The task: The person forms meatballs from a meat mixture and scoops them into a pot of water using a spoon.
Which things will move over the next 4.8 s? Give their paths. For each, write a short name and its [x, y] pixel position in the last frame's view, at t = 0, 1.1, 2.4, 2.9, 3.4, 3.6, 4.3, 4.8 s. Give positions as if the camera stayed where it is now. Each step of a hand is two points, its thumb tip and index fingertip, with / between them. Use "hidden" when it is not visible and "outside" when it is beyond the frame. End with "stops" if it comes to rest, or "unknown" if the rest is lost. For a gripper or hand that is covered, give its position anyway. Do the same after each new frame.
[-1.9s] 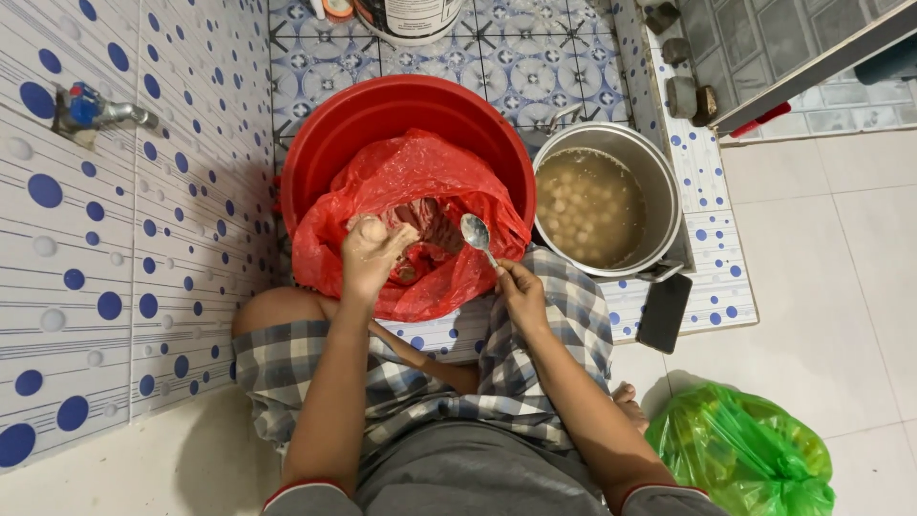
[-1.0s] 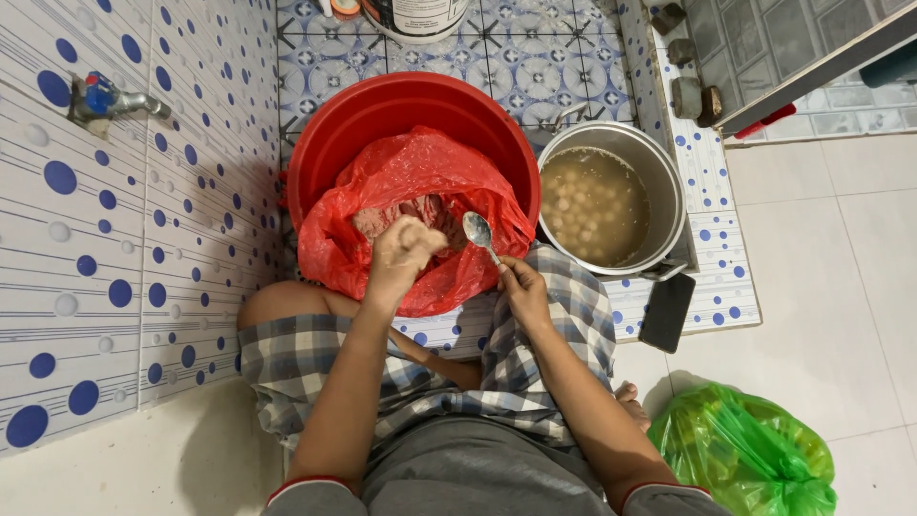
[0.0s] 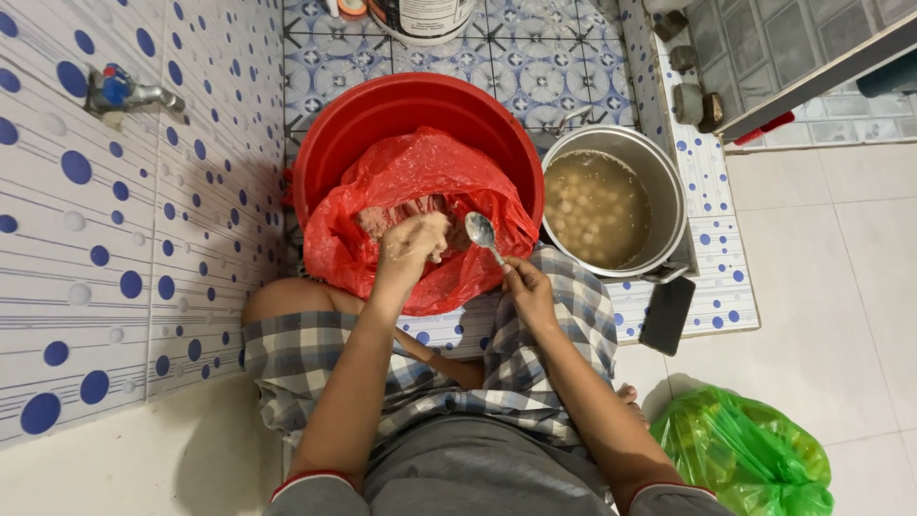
metal spoon: [486, 236] [452, 249] [609, 235] [622, 220] [619, 219] [617, 222] [621, 221] [737, 285]
handful of meat paste: [423, 234] [418, 254] [425, 261] hidden hidden hidden hidden [402, 248]
left hand: [440, 225]/[444, 224] [439, 251]/[441, 252] [444, 268]/[433, 271] [413, 251]/[403, 241] [396, 240]/[381, 233] [402, 245]/[371, 237] [403, 257]/[394, 244] [421, 262]/[417, 248]
right hand: [507, 269]/[499, 260] [481, 275]/[471, 268] [619, 260]/[618, 253] [621, 254]/[623, 241] [620, 253]/[621, 239] [619, 254]/[620, 241] [621, 255]/[624, 243] [720, 313]/[711, 309]

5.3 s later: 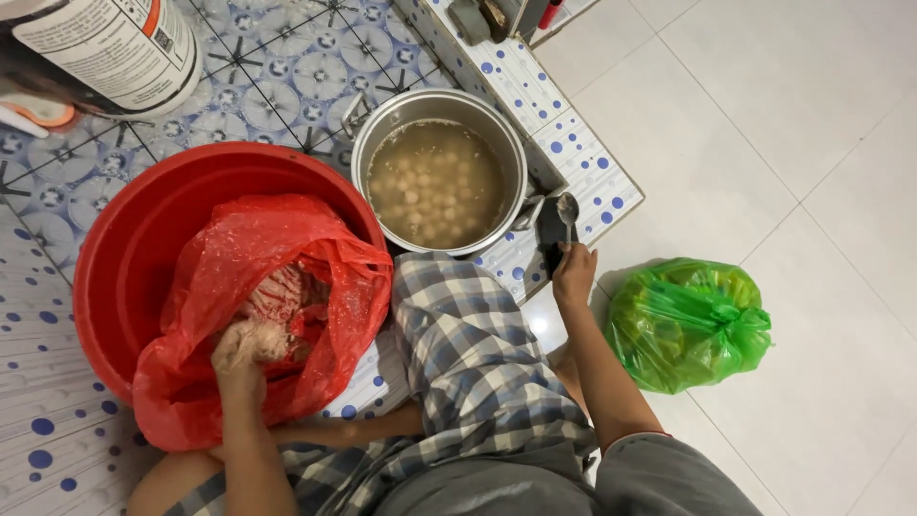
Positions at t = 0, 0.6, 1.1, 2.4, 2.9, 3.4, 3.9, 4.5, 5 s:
metal spoon: [567, 216] [420, 221] [343, 290] stops
meatball: hidden hidden hidden [235, 350] [229, 352] [223, 354] [232, 350] [223, 353] [215, 355]
handful of meat paste: [261, 340] [263, 339] [264, 344] [254, 354] [248, 352] [240, 364] [247, 356] [227, 364] [241, 366]
left hand: [259, 334]/[256, 321] [250, 319]/[248, 319] [262, 331]/[250, 335] [264, 326]/[256, 341] [270, 328]/[253, 321] [255, 331]/[238, 349] [266, 341]/[246, 336] [245, 334]/[230, 325] [256, 327]/[240, 354]
right hand: [565, 244]/[563, 249] [436, 262]/[423, 265] [370, 313]/[368, 316] [367, 318]/[363, 325] stops

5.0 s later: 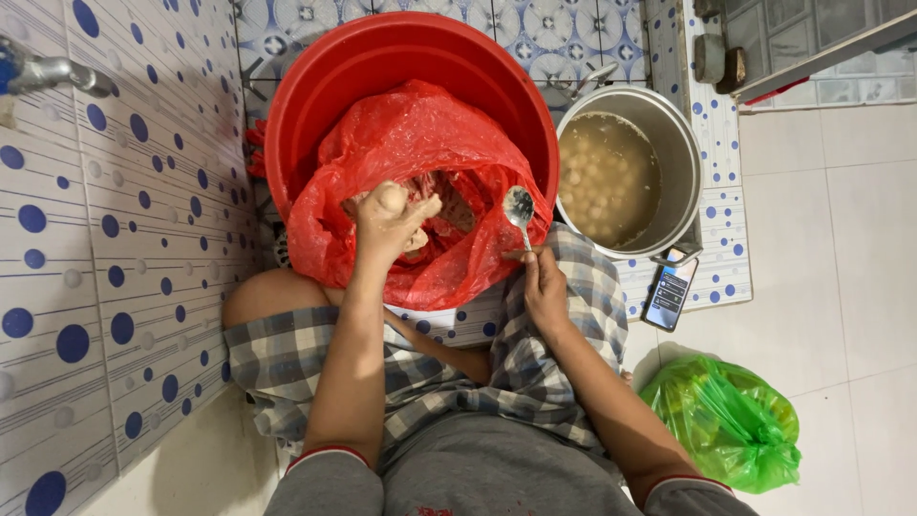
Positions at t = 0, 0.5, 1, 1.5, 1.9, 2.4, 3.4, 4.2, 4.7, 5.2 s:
metal spoon: [519, 215] [456, 191] [418, 200] [459, 215] [630, 215] [636, 234] [487, 235] [497, 234] [511, 220] [508, 221]
meatball: [390, 198] [402, 205] [401, 203] [445, 209] [622, 211] hidden hidden hidden hidden hidden
handful of meat paste: [403, 221] [408, 217] [408, 226] [406, 220] [402, 220] [403, 222] [424, 225] [403, 215] [420, 219] [423, 228]
left hand: [435, 197]/[409, 211] [436, 209]/[425, 195] [436, 211]/[430, 208] [422, 211]/[420, 216] [420, 211]/[415, 221] [429, 222]/[419, 226] [424, 198]/[418, 198] [419, 205]/[409, 202] [433, 194]/[434, 205] [450, 214]/[433, 219]
right hand: [529, 253]/[518, 258] [493, 226]/[491, 221] [461, 234]/[455, 229] [501, 248]/[493, 247] [642, 242]/[643, 242] [652, 252]/[651, 249] [519, 263]/[513, 256] [527, 262]/[521, 252] [530, 254]/[522, 246] [529, 254]/[521, 247]

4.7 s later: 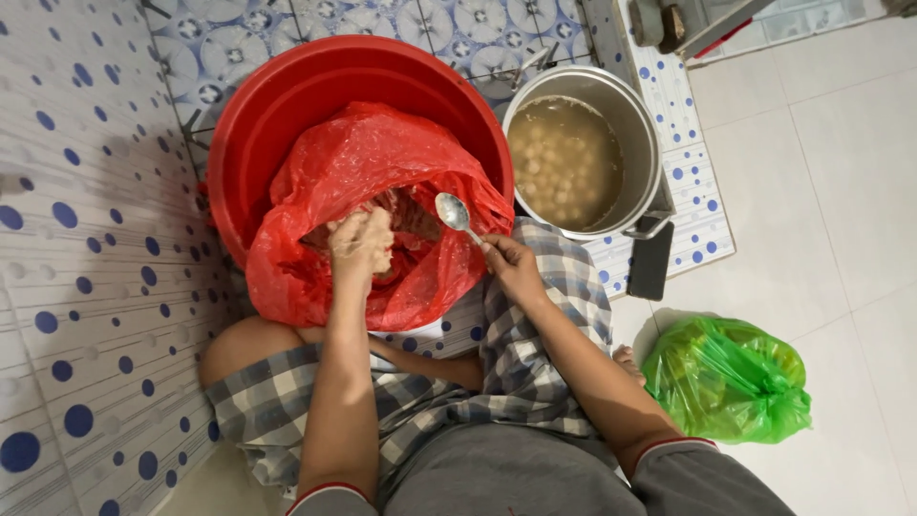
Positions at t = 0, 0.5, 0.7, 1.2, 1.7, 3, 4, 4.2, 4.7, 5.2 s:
metal spoon: [458, 218] [456, 220] [457, 219] [455, 220] [455, 220] [391, 217] [524, 160] [568, 137] [577, 128] [586, 116]
meatball: hidden [361, 233] [361, 233] [363, 235] hidden [371, 234] [515, 155] [559, 131] hidden hidden
left hand: [373, 209]/[378, 220] [395, 225]/[379, 235] [369, 210]/[382, 238] [386, 225]/[381, 238] [388, 219]/[388, 219] [393, 234]/[385, 236] [392, 237]/[388, 242] [389, 237]/[387, 251] stops
right hand: [484, 247]/[475, 240] [483, 247]/[474, 242] [483, 247]/[475, 241] [482, 248]/[473, 242] [482, 247]/[473, 242] [442, 245]/[429, 237] [545, 192]/[539, 194] [579, 164]/[575, 159] [583, 149]/[583, 142] [600, 145]/[595, 136]

